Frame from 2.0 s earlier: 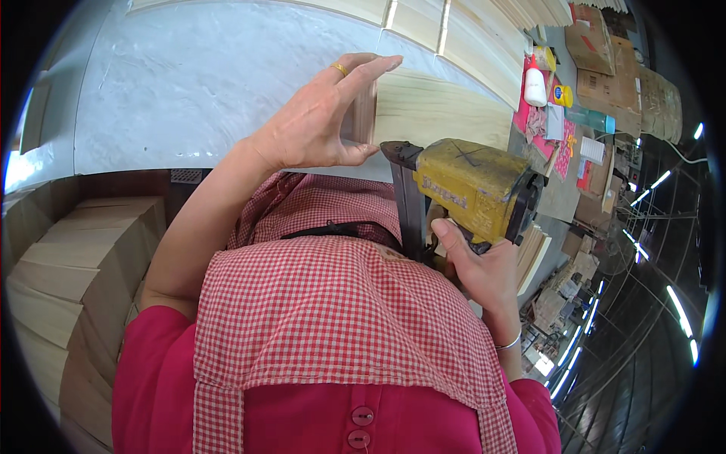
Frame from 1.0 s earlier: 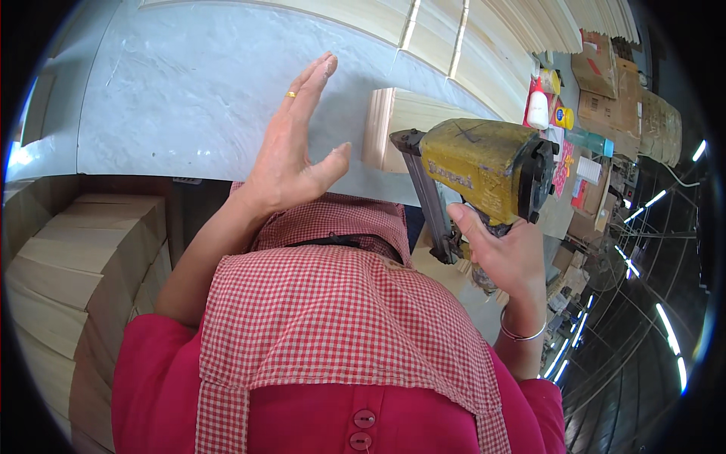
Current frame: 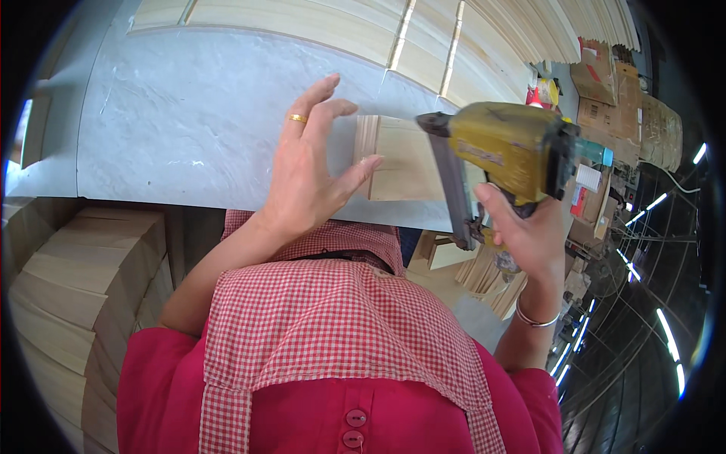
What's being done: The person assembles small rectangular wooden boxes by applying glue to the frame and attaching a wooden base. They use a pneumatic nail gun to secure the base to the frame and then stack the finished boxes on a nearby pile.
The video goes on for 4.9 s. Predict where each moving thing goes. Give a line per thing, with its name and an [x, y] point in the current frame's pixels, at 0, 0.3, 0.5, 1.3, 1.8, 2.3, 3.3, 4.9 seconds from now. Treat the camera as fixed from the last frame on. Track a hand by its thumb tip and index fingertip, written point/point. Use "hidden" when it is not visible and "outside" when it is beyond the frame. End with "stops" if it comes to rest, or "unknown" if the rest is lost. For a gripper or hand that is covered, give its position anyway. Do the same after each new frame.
yellow pneumatic nail gun: [499, 159] [528, 179] [519, 177] [526, 175] [525, 187] [518, 191] stops
rectangular wooden box: [414, 159] [426, 158] [425, 161] [427, 164] [296, 60] [279, 108] hidden hidden
left hand: [373, 161]/[351, 104] [417, 190]/[436, 152] [416, 192]/[435, 154] [414, 189]/[431, 153] [233, 68]/[277, 67] [245, 156]/[225, 106] unknown
right hand: [478, 188]/[490, 173] [513, 197]/[519, 200] [507, 197]/[511, 199] [513, 193]/[517, 194] [513, 207]/[532, 199] [480, 173]/[487, 161] [285, 436]/outside [376, 106]/[388, 77]

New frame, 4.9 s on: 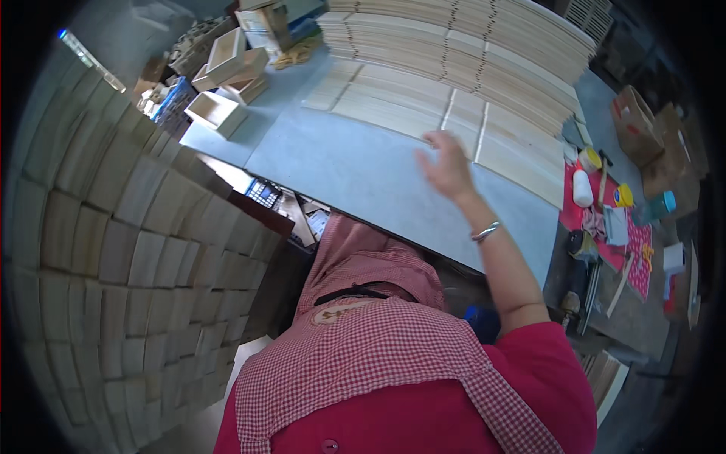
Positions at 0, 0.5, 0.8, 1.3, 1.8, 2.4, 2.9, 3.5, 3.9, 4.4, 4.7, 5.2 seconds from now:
yellow pneumatic nail gun: [581, 267] [581, 267] [581, 267] [581, 267] [581, 267] [581, 267] [581, 267] [578, 255] [605, 250] [481, 245] [474, 244] [473, 242]
notched wooden frame strip: [429, 132] [408, 150] [416, 147] [449, 136] [418, 172] [416, 175] [419, 172] [428, 168] [447, 142] [456, 139] [457, 146] [453, 146]
right hand: [412, 157]/[419, 142] [502, 219]/[511, 200] [531, 210]/[538, 200] [517, 192]/[520, 175] [420, 199]/[433, 190] [418, 202]/[433, 193] [354, 183]/[370, 184] [572, 272]/[593, 267] [585, 268]/[598, 264] [444, 256]/[452, 255] [428, 266]/[438, 255] [428, 260]/[437, 247]

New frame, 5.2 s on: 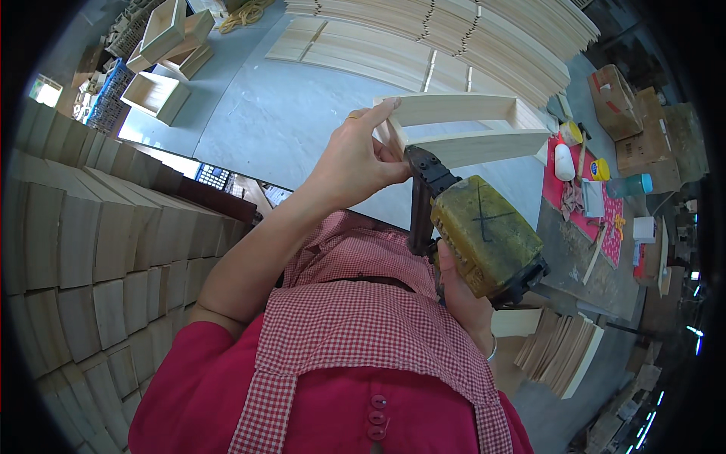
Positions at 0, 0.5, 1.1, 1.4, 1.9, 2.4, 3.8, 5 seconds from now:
yellow pneumatic nail gun: [476, 233] [468, 229] [465, 228] [463, 225] [572, 236] [558, 227] [559, 218] [559, 218]
notched wooden frame strip: [463, 128] [456, 113] [450, 116] [449, 120] [436, 147] [405, 173] [402, 144] [401, 141]
white glue bottle with red nozzle: [564, 160] [564, 160] [564, 160] [564, 160] [564, 160] [564, 160] [606, 160] [388, 127]
left hand: [402, 169]/[394, 103] [410, 142]/[380, 100] [406, 145]/[377, 106] [404, 140]/[380, 112] [361, 124]/[361, 139] [331, 174]/[342, 116] [410, 101]/[397, 96] [421, 216]/[423, 188]
right hand: [434, 257]/[441, 242] [424, 262]/[435, 247] [424, 260]/[440, 242] [427, 252]/[445, 235] [556, 257]/[576, 246] [563, 232]/[576, 229] [620, 178]/[612, 175] [389, 135]/[412, 108]

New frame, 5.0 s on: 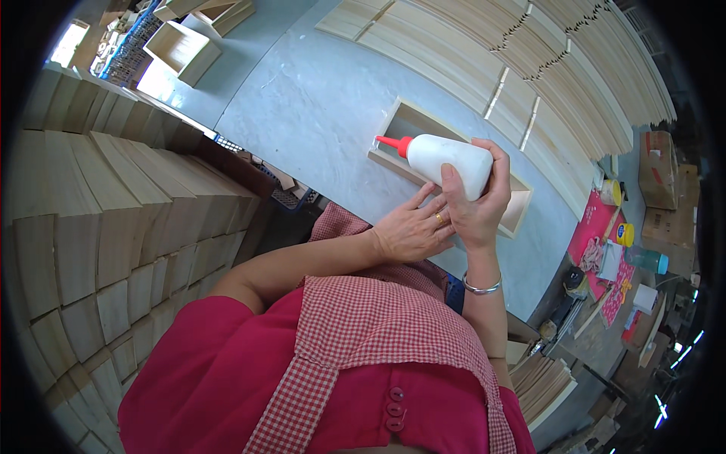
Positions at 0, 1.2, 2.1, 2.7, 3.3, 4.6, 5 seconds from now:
white glue bottle with red nozzle: [446, 162] [526, 188] [559, 251] [492, 231] [472, 211] [571, 264] [592, 210]
left hand: [448, 247]/[458, 220] [443, 243]/[469, 210] [439, 238]/[466, 206] [439, 246]/[456, 228] [440, 249]/[447, 231] [429, 241]/[446, 222] [419, 234]/[437, 218]
right hand: [444, 168]/[476, 142] [523, 187]/[550, 183] [558, 248]/[575, 249] [499, 238]/[522, 224] [470, 210]/[503, 198] [566, 266]/[576, 273] [589, 208]/[594, 217]

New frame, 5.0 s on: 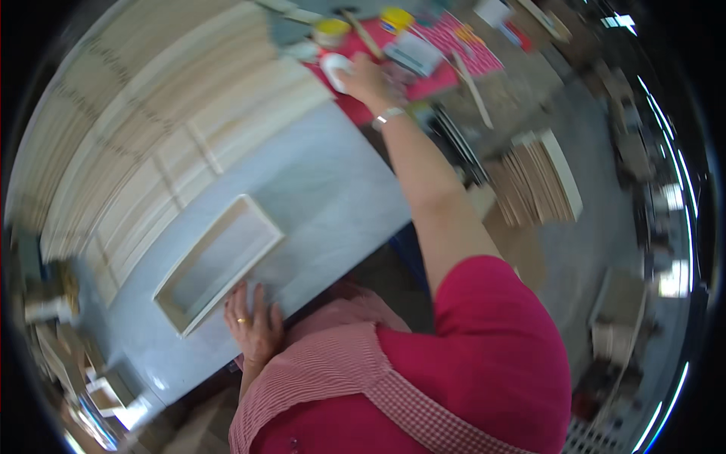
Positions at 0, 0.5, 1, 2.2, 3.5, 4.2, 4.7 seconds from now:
thin wooden base panel: hidden [471, 211] [491, 208] [207, 273] [210, 266] [214, 261] [219, 259]
left hand: [272, 305]/[259, 287] [264, 304]/[253, 284] [266, 303]/[254, 283] [164, 320]/[168, 299] [187, 330]/[183, 330] [185, 333]/[181, 333] [192, 336]/[189, 339]
right hand: [335, 73]/[352, 66] [469, 208]/[483, 220] [466, 228]/[495, 233] [290, 244]/[241, 207] [264, 232]/[238, 204] [290, 230]/[301, 226] [294, 221]/[306, 219]

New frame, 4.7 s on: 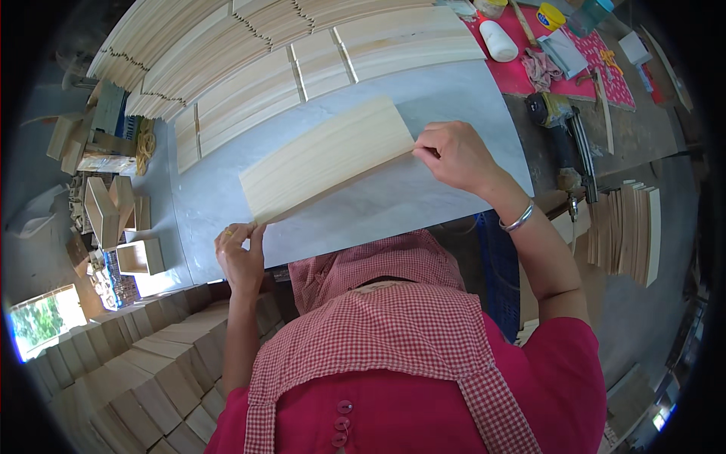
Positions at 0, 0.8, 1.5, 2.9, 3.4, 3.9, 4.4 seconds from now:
yellow pneumatic nail gun: [558, 134] [552, 122] [522, 131] [475, 137] [478, 151] [428, 185] [396, 197]
notched wooden frame strip: [335, 190] [335, 190] [335, 190] [354, 174] [351, 174] [341, 179] [337, 178]
thin wooden base panel: [327, 159] [326, 161] [329, 159] [343, 161] [344, 162] [338, 162] [334, 162]
left hand: [260, 226]/[255, 227] [379, 164]/[356, 141] [387, 156]/[362, 137] [329, 201]/[309, 174] [328, 201]/[311, 176] [317, 218]/[296, 193] [322, 214]/[297, 190]
right hand: [419, 151]/[432, 155] [529, 130]/[550, 109] [512, 165]/[526, 162] [454, 179]/[476, 163] [450, 191]/[471, 183] [398, 234]/[412, 208] [364, 248]/[381, 222]

